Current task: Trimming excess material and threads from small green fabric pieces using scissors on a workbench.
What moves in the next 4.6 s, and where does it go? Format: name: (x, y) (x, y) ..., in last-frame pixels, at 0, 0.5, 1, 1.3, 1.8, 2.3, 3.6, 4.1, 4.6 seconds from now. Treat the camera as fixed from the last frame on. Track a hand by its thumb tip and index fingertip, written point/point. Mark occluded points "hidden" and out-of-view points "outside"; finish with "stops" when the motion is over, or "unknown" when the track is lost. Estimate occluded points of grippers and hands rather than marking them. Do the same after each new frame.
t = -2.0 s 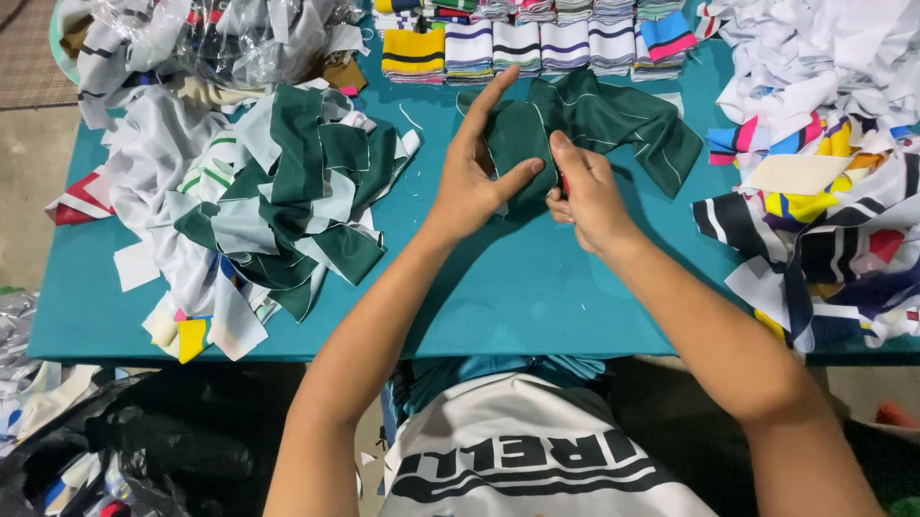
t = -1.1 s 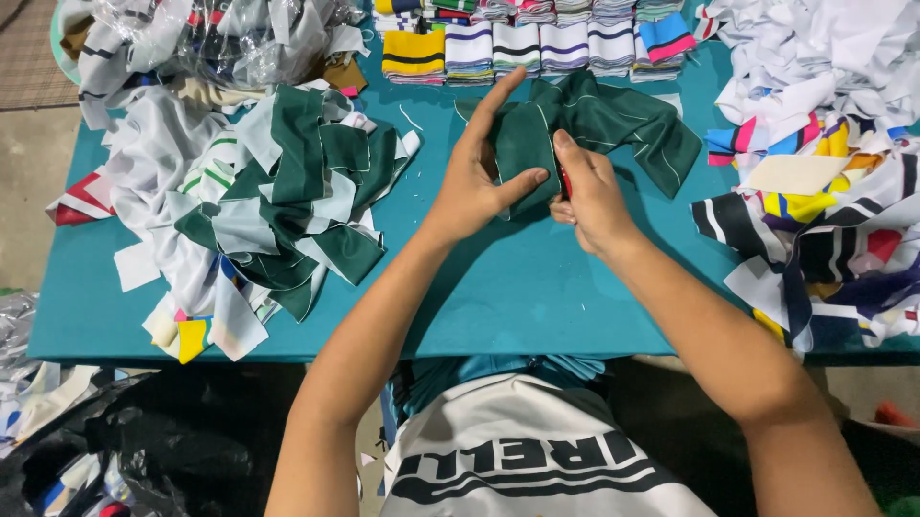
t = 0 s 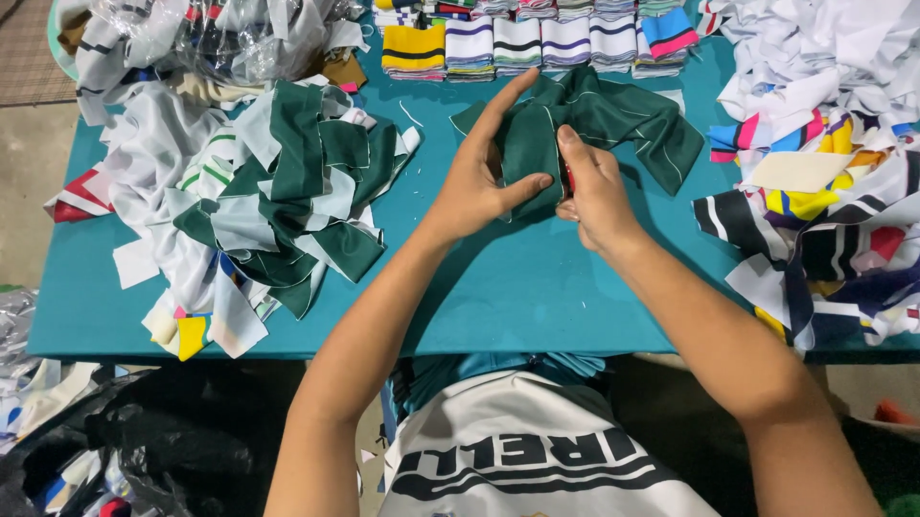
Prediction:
dark green fabric with thin white lines: (578, 129) (578, 129) (555, 128) (538, 115) (537, 123) (563, 129) (573, 126) stops
red-handled thread snips: (568, 174) (570, 172) (604, 131) (649, 102) (624, 116) (569, 160) (554, 166) stops
left hand: (553, 173)/(530, 77) (554, 180)/(537, 81) (463, 102)/(474, 82) (478, 114)/(461, 59) (471, 113)/(472, 75) (521, 143)/(498, 70) (521, 139)/(488, 61) (531, 146)/(531, 102) (532, 144)/(521, 96)
right hand: (563, 130)/(577, 175) (567, 127)/(573, 178) (567, 143)/(596, 110) (640, 98)/(638, 96) (613, 111)/(610, 100) (557, 171)/(551, 134) (558, 123)/(549, 189) (558, 128)/(545, 178) (556, 132)/(547, 180)

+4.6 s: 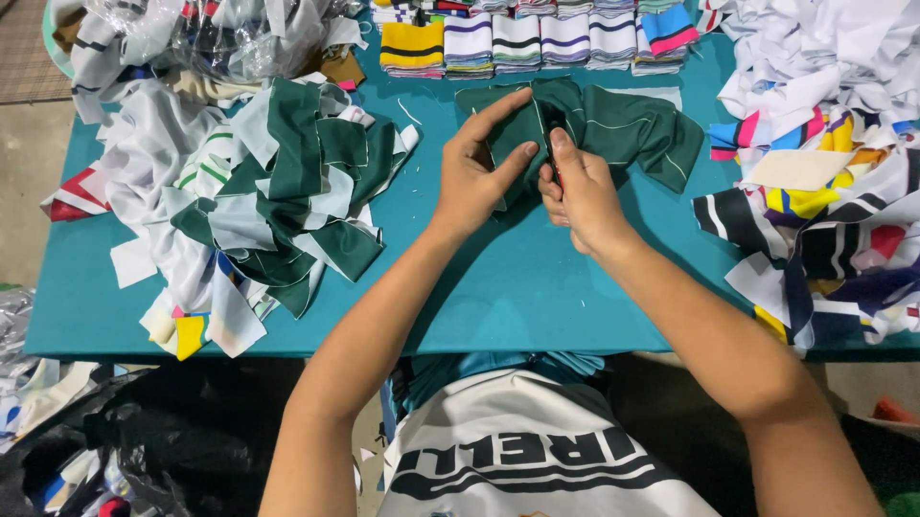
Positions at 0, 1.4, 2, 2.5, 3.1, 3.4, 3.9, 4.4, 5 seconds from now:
dark green fabric with thin white lines: (579, 126) (588, 125) (588, 124) (588, 125) (596, 125) (595, 126) (596, 127) (550, 138) (564, 130)
red-handled thread snips: (553, 164) (565, 168) (568, 167) (564, 168) (574, 163) (574, 164) (576, 163) (625, 130) (663, 102)
left hand: (534, 144)/(524, 96) (548, 162)/(528, 86) (555, 171)/(537, 91) (548, 165)/(523, 78) (562, 181)/(545, 91) (563, 182)/(546, 91) (560, 185)/(545, 92) (470, 103)/(475, 75) (510, 143)/(505, 111)
right hand: (558, 132)/(549, 180) (569, 125)/(564, 173) (573, 121)/(579, 172) (567, 123)/(570, 174) (579, 117)/(576, 171) (578, 118)/(577, 169) (583, 114)/(570, 169) (598, 140)/(623, 113) (622, 91)/(648, 61)

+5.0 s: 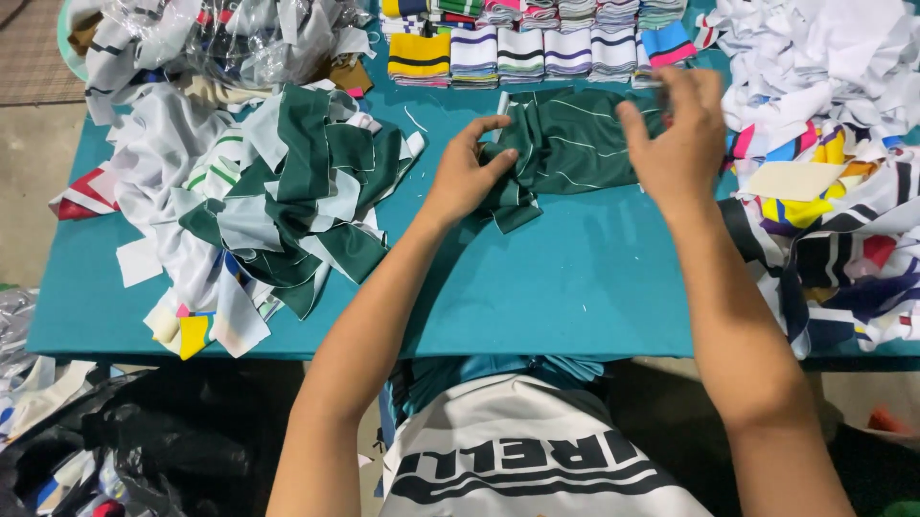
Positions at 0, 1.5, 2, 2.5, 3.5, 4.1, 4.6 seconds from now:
dark green fabric with thin white lines: (568, 141) (589, 138) (593, 137) (594, 137) stops
red-handled thread snips: (664, 115) (557, 181) (565, 178) (563, 177) (566, 174) stops
left hand: (515, 152)/(510, 121) (523, 148)/(508, 84) (534, 160)/(522, 91) (534, 157)/(517, 87) (542, 170)/(530, 91) (551, 177)/(543, 98) (551, 181)/(545, 100)
right hand: (624, 104)/(650, 75) (558, 140)/(553, 192) (565, 136)/(565, 178) (564, 138)/(563, 179) (569, 134)/(570, 178) (574, 132)/(578, 181) (576, 130)/(577, 181)

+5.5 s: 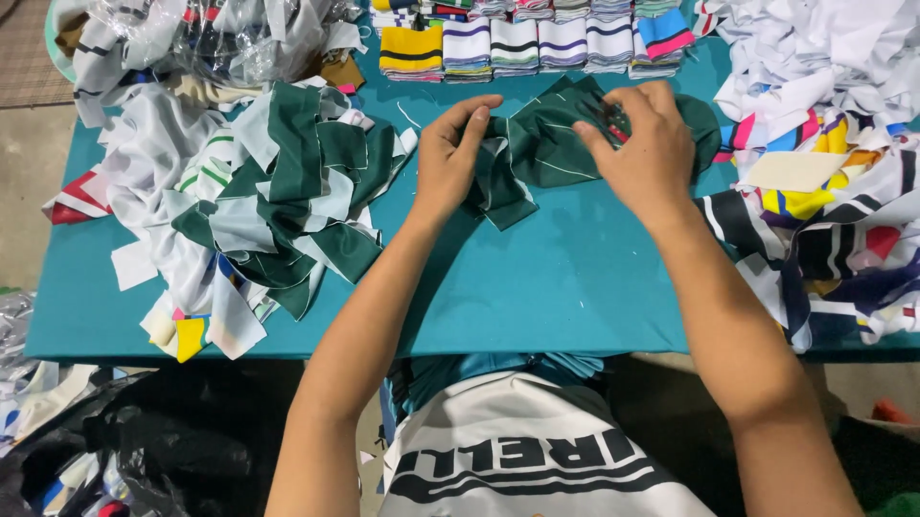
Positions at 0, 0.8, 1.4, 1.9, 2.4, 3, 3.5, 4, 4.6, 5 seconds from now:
dark green fabric with thin white lines: (563, 138) (566, 136) (568, 130) (585, 121) (587, 132) stops
red-handled thread snips: (614, 128) (613, 132) (624, 116) (560, 161) (552, 171) stops
left hand: (483, 109)/(500, 100) (471, 125)/(489, 91) (493, 129)/(501, 92) (505, 137)/(499, 99) (500, 124)/(504, 91) (528, 153)/(525, 95) (533, 153)/(523, 93) (534, 153)/(522, 93) (540, 161)/(531, 97) (540, 164)/(532, 97)
right hand: (579, 127)/(606, 105) (616, 139)/(613, 120) (614, 116)/(621, 98) (530, 153)/(541, 145) (553, 134)/(521, 174) (552, 136)/(531, 175) (544, 144)/(546, 185) (549, 141)/(541, 175) (546, 142)/(555, 180) (549, 142)/(554, 182)

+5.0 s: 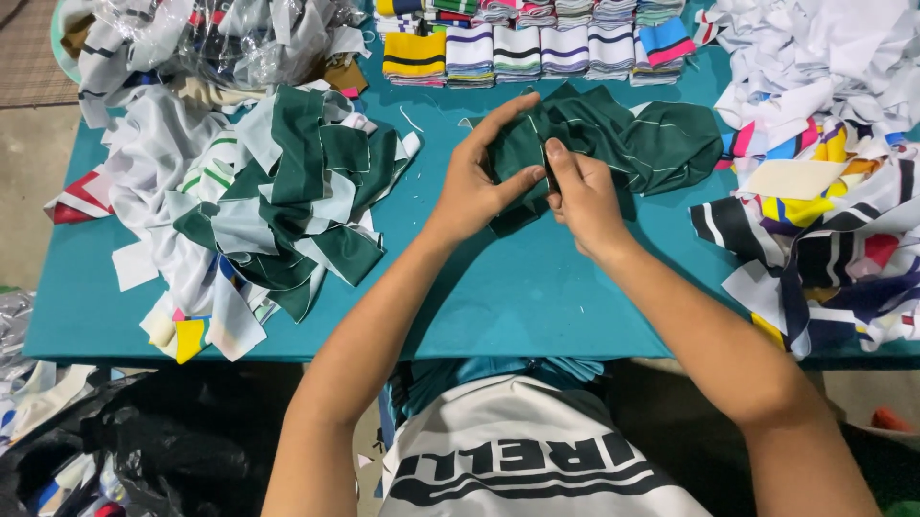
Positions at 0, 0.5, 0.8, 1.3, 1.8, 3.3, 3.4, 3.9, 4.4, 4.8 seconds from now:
left hand: (542, 167)/(535, 100) (549, 178)/(540, 102) (544, 163)/(539, 100) (530, 149)/(524, 96) (532, 155)/(525, 95) (545, 171)/(535, 103) (546, 172)/(538, 104) (548, 175)/(539, 102) (553, 181)/(543, 103) (553, 183)/(544, 103)
right hand: (551, 145)/(556, 185) (552, 143)/(562, 185) (551, 144)/(559, 185) (553, 140)/(538, 185) (553, 138)/(539, 184) (556, 140)/(567, 179) (558, 139)/(565, 177) (562, 137)/(567, 178) (565, 136)/(575, 181) (568, 134)/(575, 179)

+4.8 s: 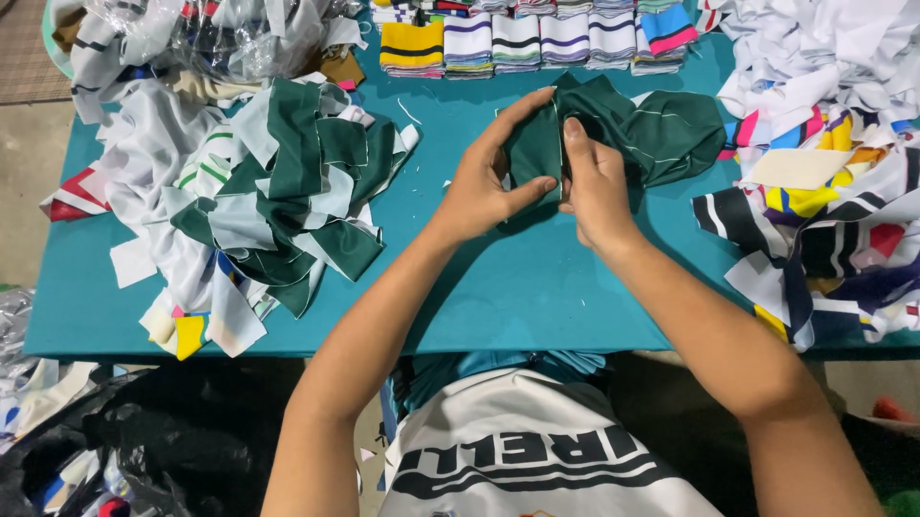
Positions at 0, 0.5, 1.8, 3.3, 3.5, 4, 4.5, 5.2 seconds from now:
dark green fabric with thin white lines: (601, 128) (602, 129) (596, 127) (597, 129) (598, 129) (599, 128) (574, 118) (601, 123)
red-handled thread snips: (565, 164) (568, 164) (555, 170) (563, 164) (563, 162) (559, 153) (585, 143) (581, 135)
left hand: (554, 176)/(545, 94) (558, 180)/(548, 94) (538, 159)/(546, 108) (535, 153)/(536, 105) (538, 160)/(542, 107) (539, 164)/(541, 108) (526, 194)/(500, 116) (528, 136)/(548, 125)
right hand: (569, 125)/(577, 172) (573, 124)/(575, 173) (554, 129)/(558, 185) (564, 125)/(550, 180) (564, 124)/(548, 180) (566, 123)/(557, 178) (572, 146)/(580, 140) (535, 157)/(534, 128)

